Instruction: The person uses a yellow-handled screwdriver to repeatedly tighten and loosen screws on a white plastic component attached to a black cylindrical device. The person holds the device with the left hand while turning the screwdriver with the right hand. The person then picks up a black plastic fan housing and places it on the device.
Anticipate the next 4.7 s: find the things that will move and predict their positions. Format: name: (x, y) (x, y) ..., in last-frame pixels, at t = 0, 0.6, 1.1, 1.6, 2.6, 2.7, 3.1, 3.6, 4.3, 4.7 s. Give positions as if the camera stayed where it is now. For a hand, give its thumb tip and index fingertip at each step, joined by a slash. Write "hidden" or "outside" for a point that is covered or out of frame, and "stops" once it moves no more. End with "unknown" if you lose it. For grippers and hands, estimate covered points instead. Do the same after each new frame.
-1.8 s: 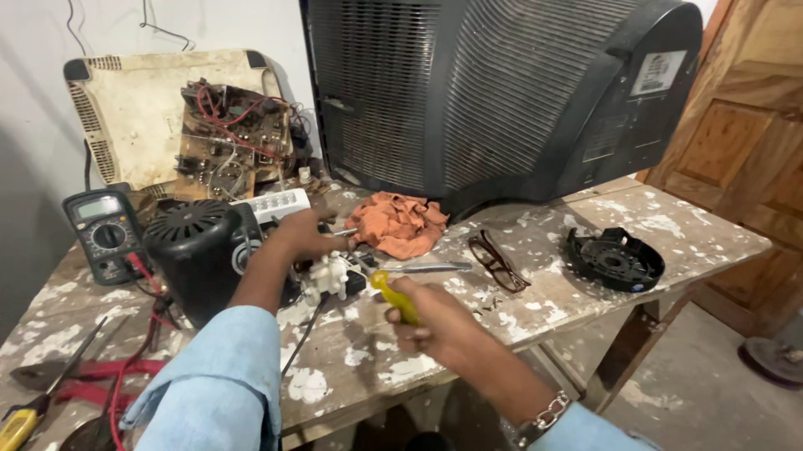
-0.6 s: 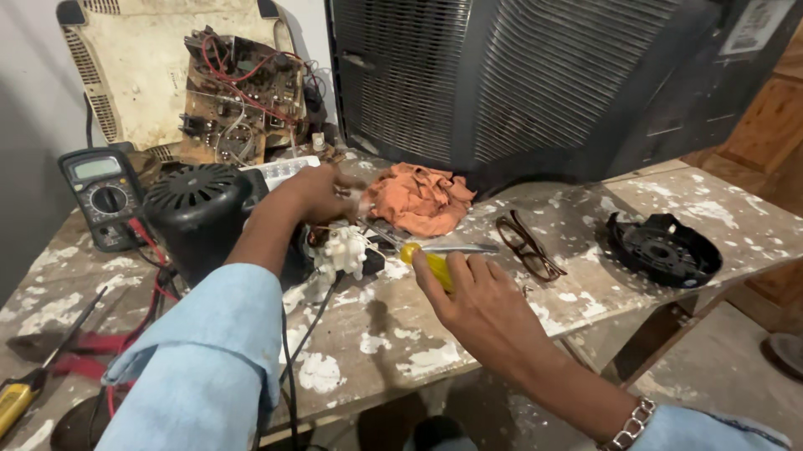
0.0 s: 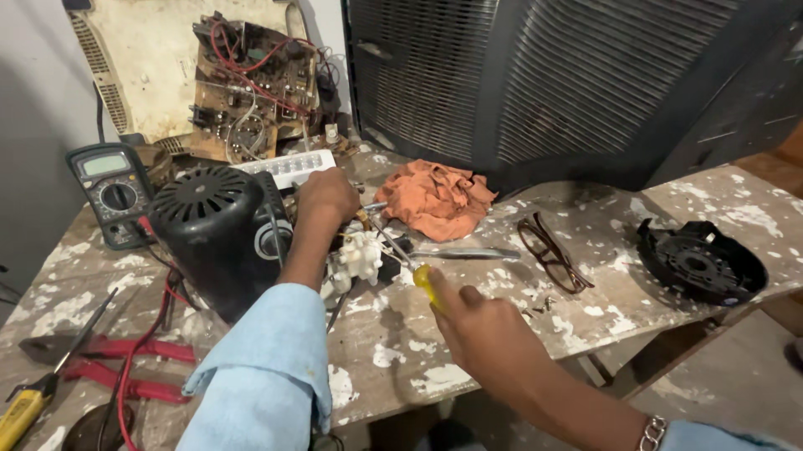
yellow-handled screwdriver: (423, 276) (427, 272) (423, 274) (420, 270) (391, 297) (385, 288) (421, 274) (433, 277) (414, 276) (432, 274)
right hand: (453, 322)/(436, 267) (447, 296)/(451, 282) (440, 319)/(420, 291) (430, 299)/(435, 281) (381, 311)/(384, 320) (366, 311)/(381, 309) (439, 314)/(439, 271) (469, 283)/(460, 302) (425, 306)/(436, 281) (456, 315)/(460, 290)

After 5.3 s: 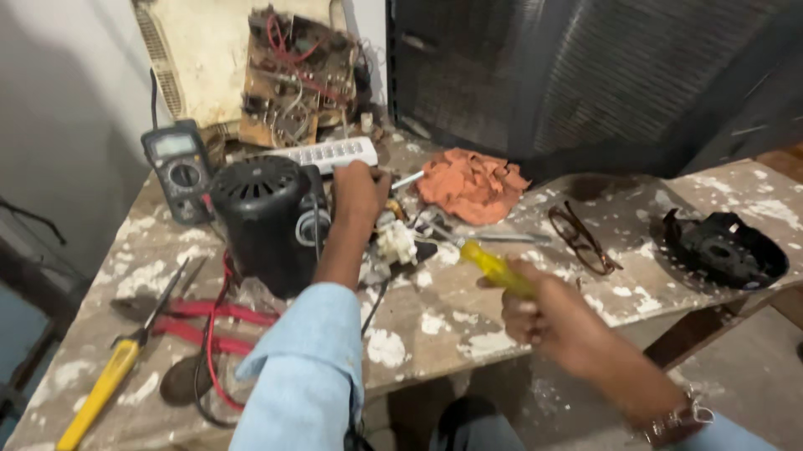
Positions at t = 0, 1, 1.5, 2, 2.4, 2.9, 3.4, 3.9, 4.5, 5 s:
yellow-handled screwdriver: (472, 252) (463, 249) (452, 254) (469, 251) (461, 252) (462, 258) (450, 253) (461, 257) (454, 271) (448, 275)
right hand: (509, 255)/(489, 281) (482, 274)/(483, 277) (473, 286)/(478, 254) (491, 281)/(498, 256) (480, 278)/(491, 258) (487, 296)/(494, 273) (493, 303)/(459, 258) (491, 271)/(486, 296) (485, 286)/(464, 309) (464, 310)/(466, 290)

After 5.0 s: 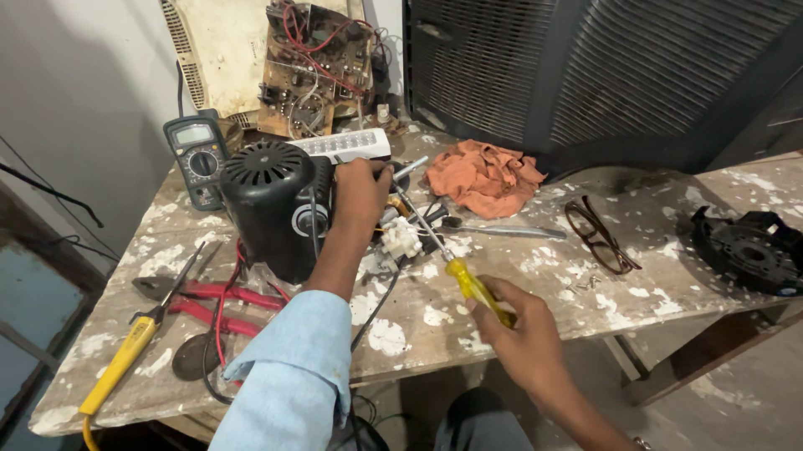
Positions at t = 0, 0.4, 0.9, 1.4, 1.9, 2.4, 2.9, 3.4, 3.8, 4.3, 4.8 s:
yellow-handled screwdriver: (457, 268) (452, 263) (459, 258) (461, 254) (464, 252) (449, 262) (456, 263) (464, 267) (462, 258) stops
right hand: (471, 304)/(474, 284) (474, 303)/(459, 257) (481, 266)/(474, 270) (475, 274)/(481, 249) (478, 263)/(465, 268) (463, 264)/(447, 281) (473, 304)/(472, 268) (475, 300)/(477, 266) (474, 294)/(472, 259) stops

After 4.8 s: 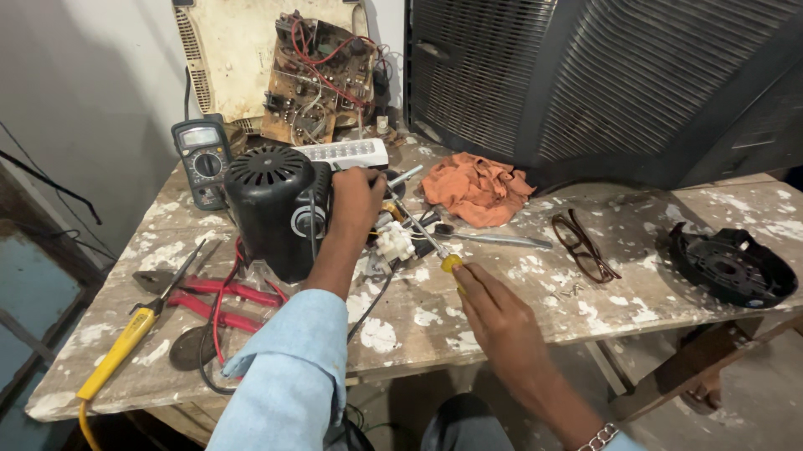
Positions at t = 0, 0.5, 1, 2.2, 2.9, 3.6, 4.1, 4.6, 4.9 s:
right hand: (464, 298)/(459, 266) (477, 276)/(461, 290) (468, 291)/(471, 261) (465, 279)/(464, 262) (476, 264)/(479, 258) (463, 287)/(460, 271) (479, 310)/(460, 273) (464, 279)/(453, 289) (470, 277)/(469, 274)

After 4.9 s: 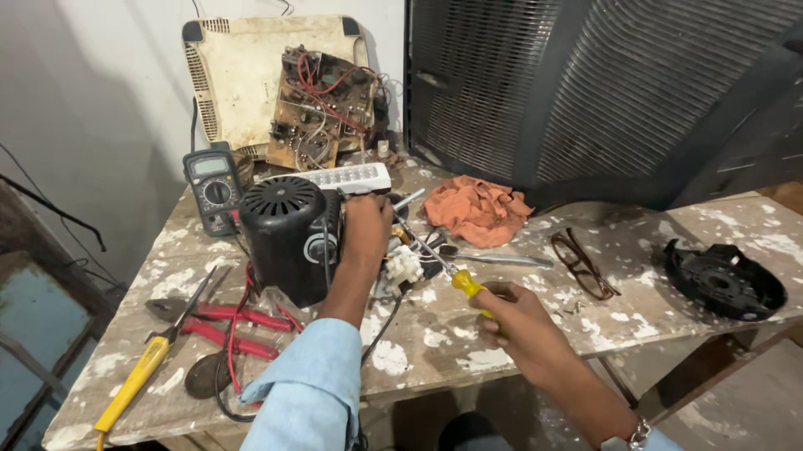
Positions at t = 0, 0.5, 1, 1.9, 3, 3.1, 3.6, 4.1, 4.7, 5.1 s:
right hand: (475, 297)/(473, 294) (459, 309)/(462, 285) (479, 293)/(471, 296) (476, 315)/(463, 283) (473, 296)/(476, 280) (471, 295)/(477, 279) (485, 314)/(473, 283) (480, 281)/(475, 288) (474, 294)/(470, 272) (485, 280)/(478, 280)

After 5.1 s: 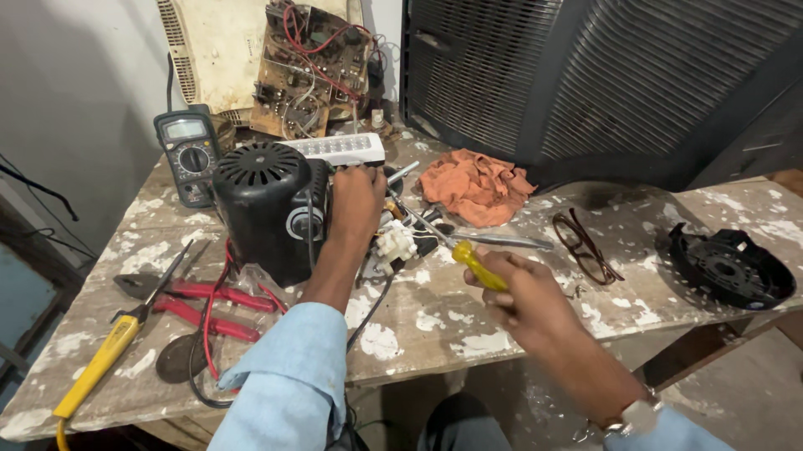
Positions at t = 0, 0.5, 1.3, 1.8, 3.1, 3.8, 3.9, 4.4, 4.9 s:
right hand: (481, 262)/(474, 261) (478, 279)/(486, 253) (484, 267)/(475, 275) (476, 283)/(479, 263) (484, 272)/(476, 275) (488, 297)/(467, 263) (487, 293)/(464, 259) (489, 266)/(478, 275) (482, 280)/(484, 263)

